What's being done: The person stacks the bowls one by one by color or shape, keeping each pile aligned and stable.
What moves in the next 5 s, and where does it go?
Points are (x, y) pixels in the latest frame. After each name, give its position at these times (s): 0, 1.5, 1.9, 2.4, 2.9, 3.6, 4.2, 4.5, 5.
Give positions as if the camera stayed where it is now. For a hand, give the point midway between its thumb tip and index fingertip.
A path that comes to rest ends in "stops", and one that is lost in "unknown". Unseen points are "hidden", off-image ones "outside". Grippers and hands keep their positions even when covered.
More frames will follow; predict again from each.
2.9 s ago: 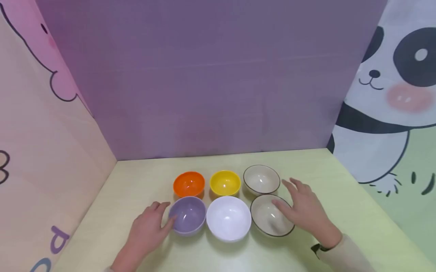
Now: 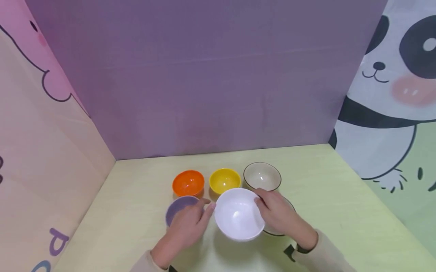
white bowl: (240, 215) (259, 209) (265, 208) (270, 209) (269, 208) (268, 208) (261, 210) (259, 211) (258, 212)
beige bowl with dark rim: (275, 215) (275, 215) (275, 215) (275, 215) (276, 216) (274, 217) (267, 218) (263, 219) (258, 219)
left hand: (213, 202) (217, 208) (219, 209) (222, 209) (224, 210) (230, 211) (236, 205) (239, 207) (240, 210)
right hand: (255, 198) (275, 194) (281, 193) (285, 195) (284, 194) (282, 194) (275, 196) (273, 196) (271, 197)

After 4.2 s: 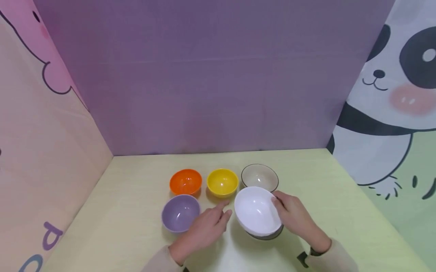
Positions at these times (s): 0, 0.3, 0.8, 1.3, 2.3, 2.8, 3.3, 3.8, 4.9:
beige bowl with dark rim: (263, 220) (259, 220) (255, 220) stops
left hand: (233, 205) (236, 208) (237, 211) (233, 213) (234, 215) (234, 216) (234, 213) (236, 206) (235, 202)
right hand: (272, 197) (270, 198) (268, 199) (266, 201) (268, 203) (267, 203) (268, 204) (274, 188) (273, 176)

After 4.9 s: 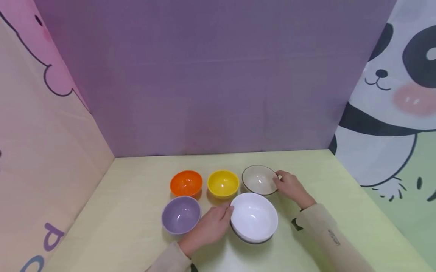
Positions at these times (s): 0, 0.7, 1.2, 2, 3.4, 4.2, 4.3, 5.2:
beige bowl with dark rim: (260, 181) (262, 180) (265, 180) (271, 177) (275, 181) (269, 189) (269, 191) (261, 202)
right hand: (274, 177) (276, 180) (280, 180) (286, 177) (290, 177) (284, 183) (283, 184) (275, 190)

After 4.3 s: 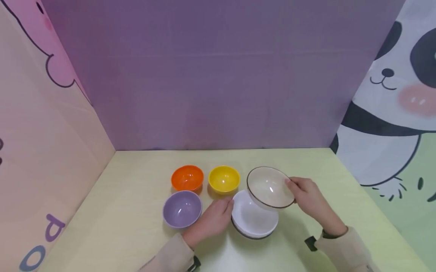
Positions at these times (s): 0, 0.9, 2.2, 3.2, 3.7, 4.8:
beige bowl with dark rim: (270, 188) (262, 198) (256, 207) stops
right hand: (285, 181) (277, 187) (272, 194) stops

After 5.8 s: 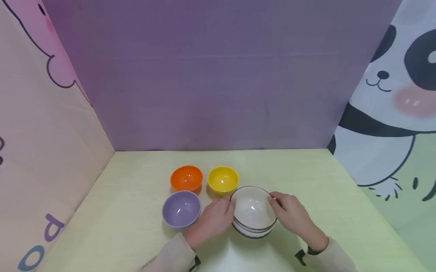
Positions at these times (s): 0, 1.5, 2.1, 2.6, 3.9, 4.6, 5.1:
left hand: (237, 197) (238, 195) (240, 194) (231, 184) (176, 177) (178, 179) (174, 179)
right hand: (268, 197) (270, 194) (271, 191) (273, 187) (226, 213) (211, 220) (210, 220)

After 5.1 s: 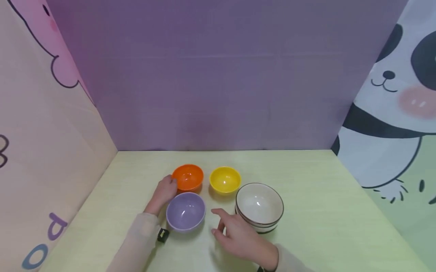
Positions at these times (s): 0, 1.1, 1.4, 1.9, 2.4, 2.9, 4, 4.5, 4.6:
orange bowl: (187, 178) (186, 176) (187, 175) (186, 174) (188, 176) (187, 180) (187, 193) (187, 197) (187, 197)
left hand: (176, 179) (175, 178) (176, 178) (176, 178) (177, 179) (176, 181) (175, 189) (176, 192) (176, 193)
right hand: (212, 221) (213, 221) (214, 222) (214, 223) (214, 224) (216, 223) (210, 213) stops

